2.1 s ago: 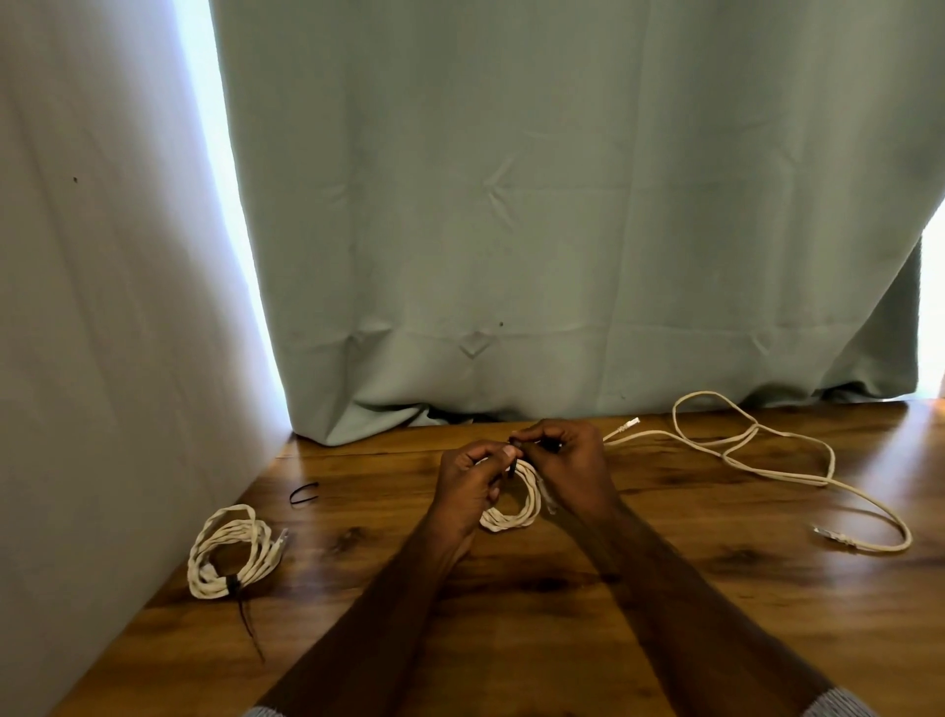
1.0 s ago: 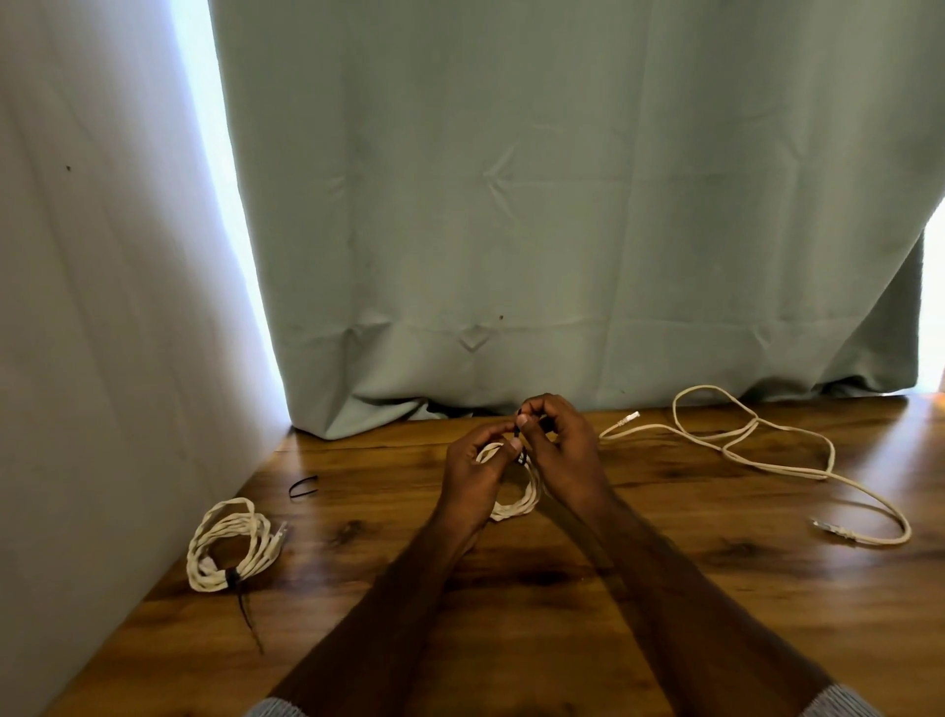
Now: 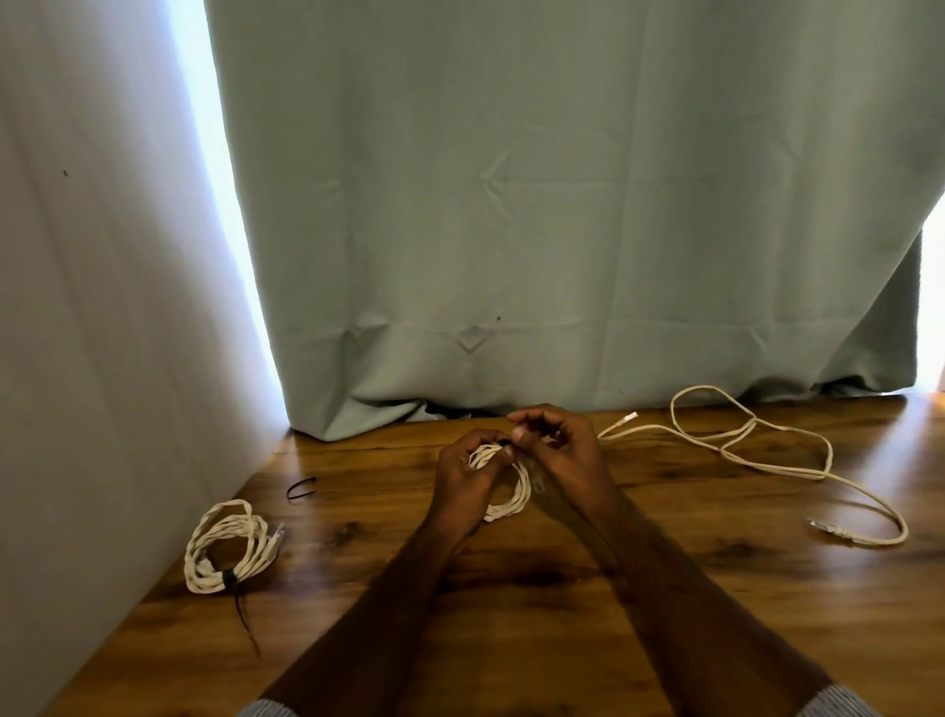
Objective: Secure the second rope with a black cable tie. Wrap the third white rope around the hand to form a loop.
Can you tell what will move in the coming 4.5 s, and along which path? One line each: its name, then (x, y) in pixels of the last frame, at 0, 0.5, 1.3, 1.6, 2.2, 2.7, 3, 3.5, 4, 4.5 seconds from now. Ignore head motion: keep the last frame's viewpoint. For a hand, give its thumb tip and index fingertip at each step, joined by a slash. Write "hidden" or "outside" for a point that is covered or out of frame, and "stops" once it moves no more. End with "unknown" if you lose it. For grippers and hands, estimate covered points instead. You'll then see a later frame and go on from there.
coiled white cable: (501, 482) (498, 482) (467, 476) (415, 494) (335, 518) stops
black cable tie: (511, 441) (515, 419) (483, 471) (426, 503) (296, 575) (304, 562) stops
left hand: (511, 450)/(512, 443) (508, 446)/(512, 445) (486, 460)/(489, 456) (409, 493)/(414, 476) (288, 503)/(300, 496) (464, 482)/(469, 486) (612, 476)/(624, 467) (603, 463)/(589, 422) (583, 422)/(597, 452) (605, 399)/(660, 423)
right hand: (515, 430)/(511, 417) (513, 424)/(506, 429) (485, 458)/(485, 452) (412, 512)/(407, 493) (321, 552)/(317, 520) (495, 507)/(485, 503) (668, 477)/(662, 472) (631, 428)/(630, 425) (650, 411)/(639, 409) (603, 464)/(598, 432)

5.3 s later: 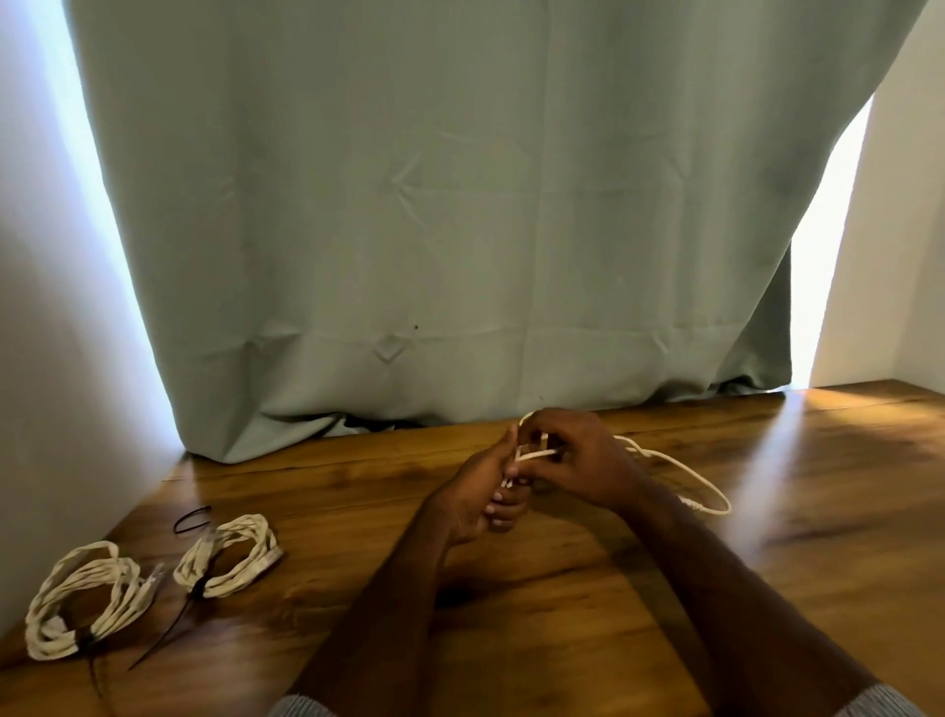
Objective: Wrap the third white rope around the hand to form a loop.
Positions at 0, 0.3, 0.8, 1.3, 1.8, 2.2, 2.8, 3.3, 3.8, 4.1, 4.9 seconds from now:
long white cable: (620, 448) (541, 456) (531, 460) (509, 440) (496, 430) (479, 447) (520, 443) (547, 462) (537, 464) (556, 451) (551, 463)
left hand: (515, 424)/(515, 478) (529, 437)/(511, 476) (513, 433)/(507, 461) (479, 421)/(521, 413) (434, 386)/(445, 363) (435, 395)/(429, 376) (512, 431)/(526, 459) (483, 424)/(483, 462) (493, 433)/(492, 470) (549, 471)/(539, 506) (526, 414)/(527, 444)
right hand: (508, 464)/(516, 445) (521, 441)/(510, 444) (527, 430)/(527, 449) (538, 445)/(540, 452) (516, 480)/(528, 478) (495, 524)/(509, 511) (530, 435)/(528, 423) (573, 460)/(574, 459) (555, 453)/(555, 476) (559, 410)/(559, 427) (559, 457)/(549, 464)

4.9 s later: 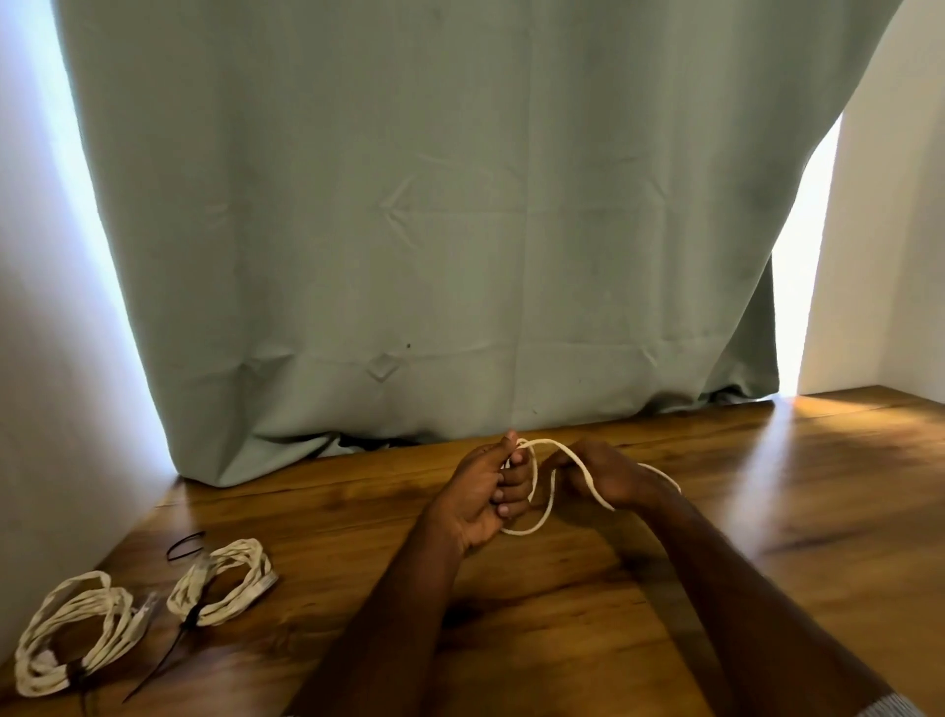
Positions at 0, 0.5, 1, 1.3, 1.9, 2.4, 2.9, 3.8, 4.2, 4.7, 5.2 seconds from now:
long white cable: (543, 479) (552, 482) (532, 491) (532, 493) (559, 476) (510, 440) (481, 437) (534, 501) (517, 482) (571, 498) (554, 438)
left hand: (518, 430)/(519, 460) (530, 430)/(530, 469) (512, 433)/(502, 471) (499, 421)/(492, 465) (523, 407)/(519, 445) (474, 396)/(502, 385) (469, 392)/(480, 384) (487, 443)/(490, 474) (459, 441)/(464, 466) (555, 466)/(546, 506) (498, 392)/(518, 418)
right hand: (551, 472)/(542, 479) (581, 390)/(574, 393) (530, 445)/(516, 440) (513, 446)/(512, 463) (525, 392)/(518, 440) (525, 447)/(526, 467) (518, 478)/(516, 481) (550, 511)/(557, 530) (577, 527)/(544, 499) (573, 399)/(569, 432) (578, 403)/(566, 427)

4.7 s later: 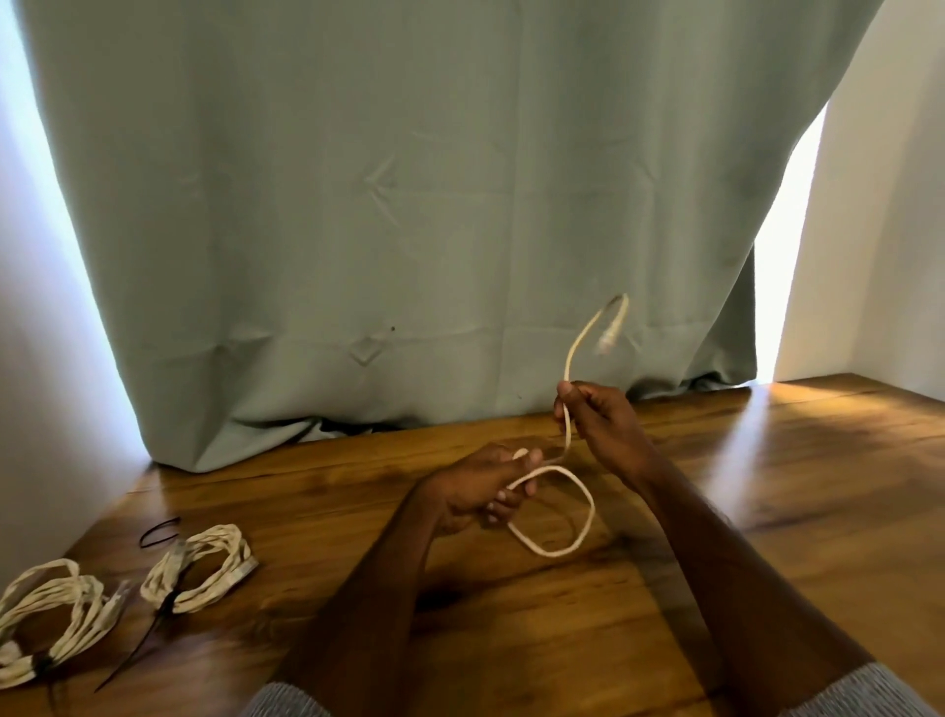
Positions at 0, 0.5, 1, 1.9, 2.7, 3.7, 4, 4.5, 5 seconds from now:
long white cable: (558, 480) (542, 421) (527, 432) (477, 385) (451, 410) (542, 461) (540, 455) (526, 457) (521, 424)
left hand: (542, 449)/(533, 488) (486, 374)/(506, 401) (512, 397)/(524, 447) (444, 344)/(477, 339) (450, 372)/(430, 348) (565, 456)/(553, 477) (535, 420)/(522, 451) (510, 400)/(501, 432) (501, 380)/(493, 417)
right hand: (561, 382)/(556, 415) (566, 387)/(554, 410) (560, 383)/(556, 380) (517, 420)/(521, 434) (496, 444)/(478, 441) (578, 380)/(578, 360) (572, 378)/(570, 353) (542, 423)/(514, 441) (586, 403)/(597, 404)

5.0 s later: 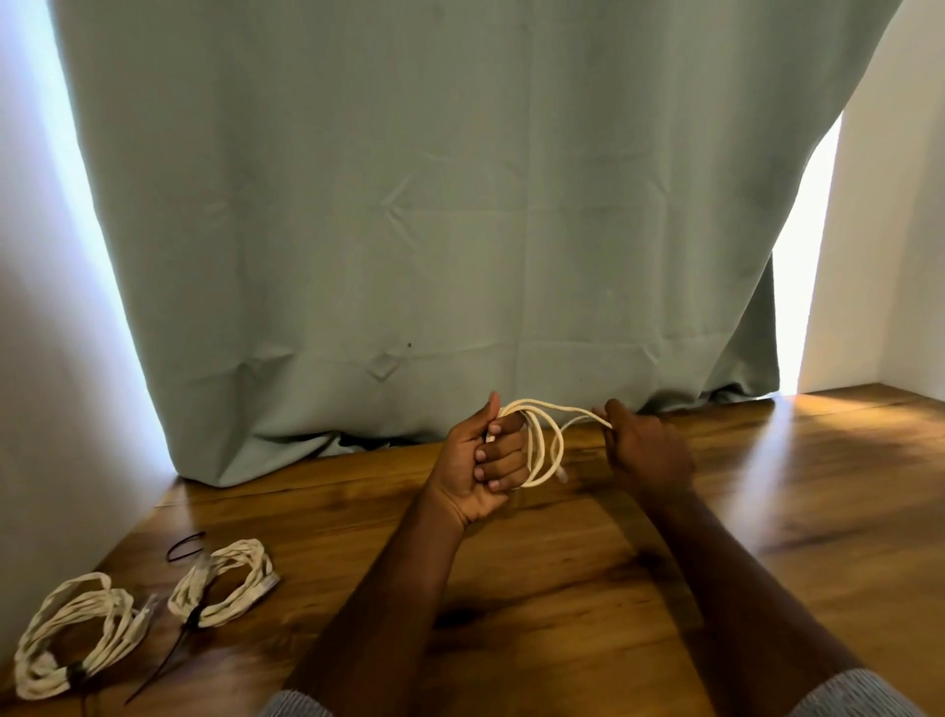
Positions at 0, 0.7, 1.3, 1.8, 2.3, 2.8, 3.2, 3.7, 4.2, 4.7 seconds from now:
long white cable: (534, 441) (462, 397) (499, 440) (531, 458) (528, 469) (529, 466) (509, 470) (511, 457) (514, 447) (465, 438)
left hand: (514, 397)/(507, 434) (452, 359)/(468, 344) (508, 428)/(519, 432) (509, 414)/(532, 445) (519, 424)/(525, 462) (510, 416)/(503, 464) (486, 410)/(486, 462) (499, 419)/(496, 444) (496, 407)/(506, 427) (460, 407)/(466, 415)
right hand: (600, 418)/(612, 419) (518, 474)/(529, 480) (516, 460)/(516, 463) (528, 426)/(501, 442) (543, 406)/(515, 459) (510, 422)/(507, 451) (524, 446)/(520, 461) (539, 435)/(532, 450) (534, 457)/(536, 453) (516, 494)/(514, 496)

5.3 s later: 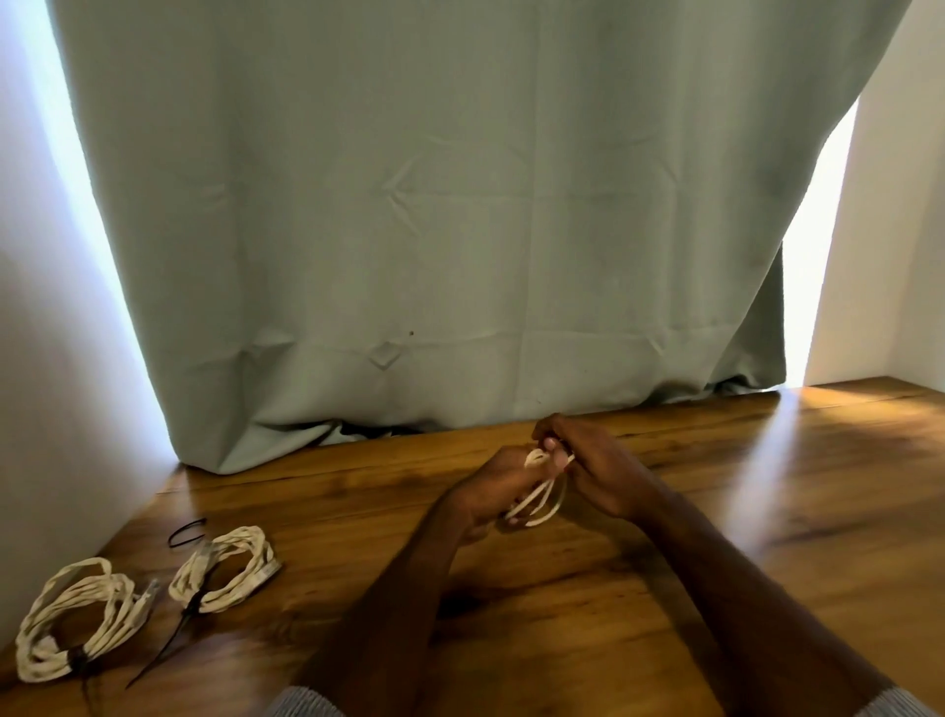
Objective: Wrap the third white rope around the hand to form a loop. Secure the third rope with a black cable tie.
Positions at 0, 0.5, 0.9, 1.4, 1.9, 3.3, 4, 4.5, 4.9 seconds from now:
long white cable: (539, 488) (540, 442) (542, 455) (533, 478) (446, 504) (135, 476) (421, 483) (447, 494) (441, 499)
curved black cable tie: (186, 532) (186, 532) (186, 532) (186, 532) (186, 532) hidden (458, 431) (448, 432) (438, 440)
left hand: (566, 455)/(560, 484) (571, 469)/(569, 440) (568, 456)/(566, 461) (523, 422)/(521, 469) (444, 435)/(448, 488) (80, 451)/(108, 471) (387, 451)/(405, 468) (439, 440)/(452, 454) (440, 451)/(451, 453)
right hand: (544, 440)/(539, 446) (552, 425)/(532, 422) (559, 429)/(534, 410) (540, 471)/(530, 440) (459, 425)/(446, 490) (203, 489)/(204, 498) (460, 448)/(458, 443) (450, 449)/(448, 442) (451, 442)/(442, 444)

